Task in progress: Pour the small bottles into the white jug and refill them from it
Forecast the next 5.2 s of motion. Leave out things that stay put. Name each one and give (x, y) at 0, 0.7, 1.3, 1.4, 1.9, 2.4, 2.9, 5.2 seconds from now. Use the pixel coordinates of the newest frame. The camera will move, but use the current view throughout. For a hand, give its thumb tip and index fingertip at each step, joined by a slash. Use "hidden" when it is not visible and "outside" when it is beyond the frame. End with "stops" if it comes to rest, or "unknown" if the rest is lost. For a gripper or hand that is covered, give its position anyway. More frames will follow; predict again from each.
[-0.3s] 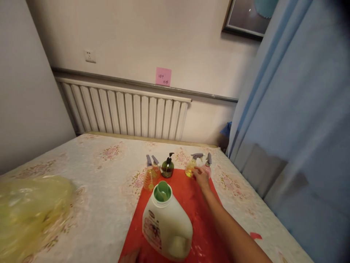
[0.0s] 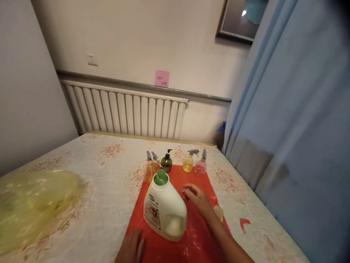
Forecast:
white detergent jug: (165, 208) (164, 208) (168, 206) (171, 205) (168, 202) (158, 210) stops
dark green round bottle: (166, 164) (166, 164) (166, 164) (166, 164) (166, 164) (166, 164) (166, 164) (183, 188)
black pump head with tube: (168, 155) (168, 155) (168, 155) (168, 155) (168, 155) (168, 155) (168, 155) (189, 174)
right hand: (185, 190)/(183, 187) (174, 212)/(177, 201) (178, 206)/(181, 206) (180, 204)/(183, 205) (178, 202)/(183, 205) (168, 209)/(171, 211) (183, 198)/(179, 200) (186, 179)/(190, 178)

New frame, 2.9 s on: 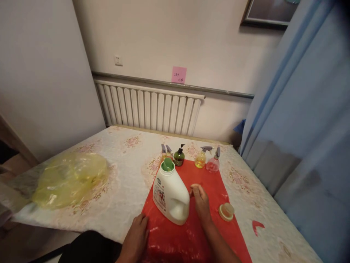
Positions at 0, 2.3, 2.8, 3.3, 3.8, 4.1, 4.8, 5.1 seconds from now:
dark green round bottle: (179, 158) (194, 179) (207, 229) (205, 250) (200, 259) (188, 255) (167, 247) (158, 237)
black pump head with tube: (181, 149) (201, 167) (215, 210) (215, 230) (212, 234) (216, 230) (220, 193) (203, 190)
right hand: (194, 187)/(190, 189) (198, 172)/(201, 172) (211, 217)/(217, 219) (211, 241)/(213, 239) (208, 244)/(209, 244) (211, 237)/(208, 229) (219, 190)/(219, 191) (202, 190)/(203, 189)

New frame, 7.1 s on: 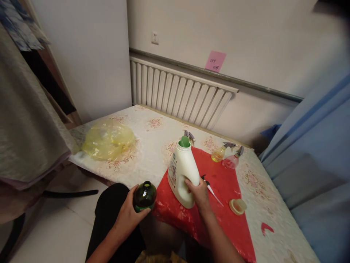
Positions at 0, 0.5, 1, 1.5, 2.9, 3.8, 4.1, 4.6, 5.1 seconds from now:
white detergent jug: (183, 175) (180, 182) (193, 183) (224, 188) (216, 199) (212, 202) (210, 202) (212, 203) (213, 203)
dark green round bottle: (144, 197) (139, 195) (142, 191) (176, 178) (183, 178) stops
left hand: (146, 205)/(138, 186) (141, 203)/(132, 185) (145, 199)/(135, 182) (178, 188)/(174, 169) (182, 187)/(184, 168) (181, 189)/(185, 170) stops
right hand: (185, 179)/(188, 181) (183, 185)/(186, 186) (200, 189)/(204, 192) (234, 189)/(240, 198) (229, 198)/(233, 207) (225, 196)/(223, 189) (223, 195)/(220, 187) stops

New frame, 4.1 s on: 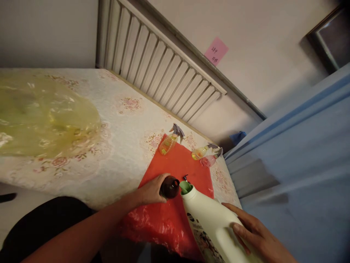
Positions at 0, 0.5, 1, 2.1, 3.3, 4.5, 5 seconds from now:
white detergent jug: (214, 228) (215, 227) (216, 226) (219, 223) (223, 224) stops
right hand: (233, 221)/(219, 203) (230, 219)/(218, 202) (230, 217)/(219, 201) (230, 213)/(218, 198) (229, 211)/(218, 196) stops

